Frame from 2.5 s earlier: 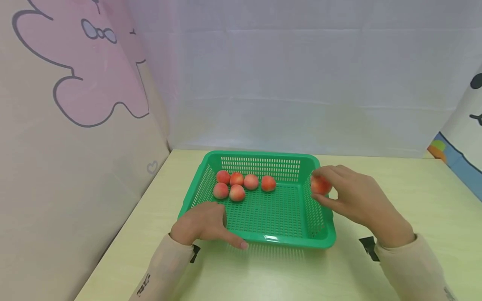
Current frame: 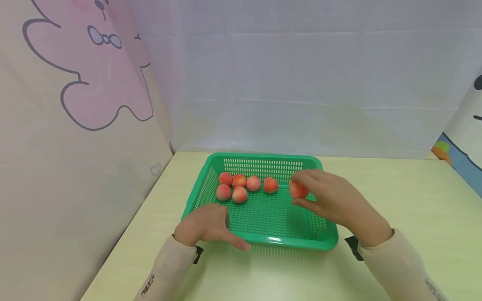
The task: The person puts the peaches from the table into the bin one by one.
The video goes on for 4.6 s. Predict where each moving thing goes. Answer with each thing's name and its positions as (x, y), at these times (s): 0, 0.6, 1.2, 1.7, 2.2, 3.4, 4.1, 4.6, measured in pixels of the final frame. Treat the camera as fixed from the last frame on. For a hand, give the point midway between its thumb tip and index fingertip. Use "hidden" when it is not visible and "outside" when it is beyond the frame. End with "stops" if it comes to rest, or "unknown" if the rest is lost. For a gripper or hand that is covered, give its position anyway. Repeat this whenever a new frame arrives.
red-orange peach: (299, 189) (295, 186) (290, 179) (276, 173) (263, 170) (251, 177) (253, 184) (254, 186)
right hand: (294, 198) (290, 193) (285, 188) (272, 184) (256, 176) (246, 181) (250, 186) (252, 188)

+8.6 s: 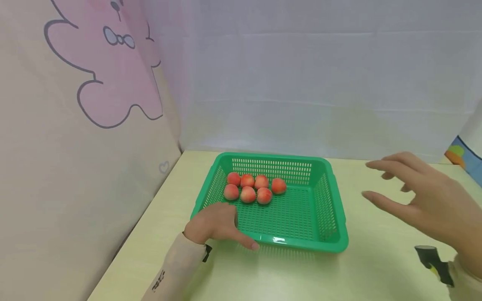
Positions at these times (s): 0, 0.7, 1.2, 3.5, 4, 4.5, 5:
right hand: (366, 185) (352, 215) (334, 231) (328, 229) (335, 223) (343, 214) (343, 207)

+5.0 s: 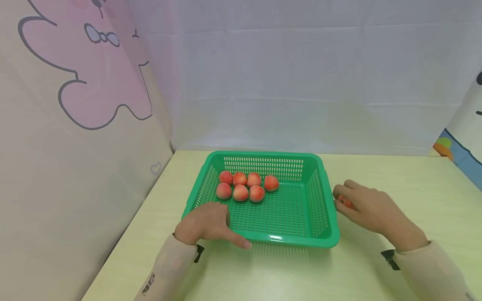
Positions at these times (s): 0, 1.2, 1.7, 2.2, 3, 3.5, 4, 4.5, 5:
red-orange peach: (347, 202) (352, 200) (354, 200) (356, 201) (342, 195) (328, 193) (317, 182) (304, 175) (283, 168)
right hand: (335, 203) (345, 203) (348, 202) (347, 202) (334, 197) (321, 194) (313, 184) (298, 177) (277, 171)

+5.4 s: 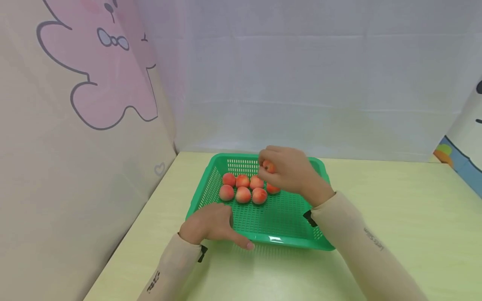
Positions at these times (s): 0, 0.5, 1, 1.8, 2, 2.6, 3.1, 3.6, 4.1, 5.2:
red-orange peach: (270, 167) (263, 165) (266, 171) (270, 181) (272, 184) (273, 187) (274, 190) (274, 194) stops
right hand: (264, 169) (257, 166) (259, 173) (264, 184) (267, 187) (270, 190) (273, 192) (273, 195) stops

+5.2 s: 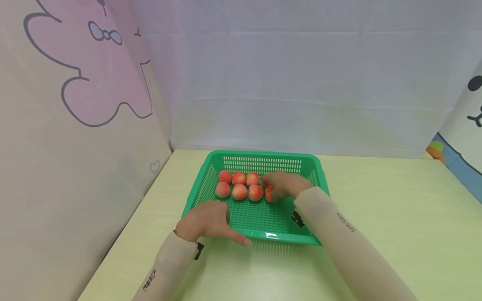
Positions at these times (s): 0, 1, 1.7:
right hand: (270, 194) (302, 169) unknown

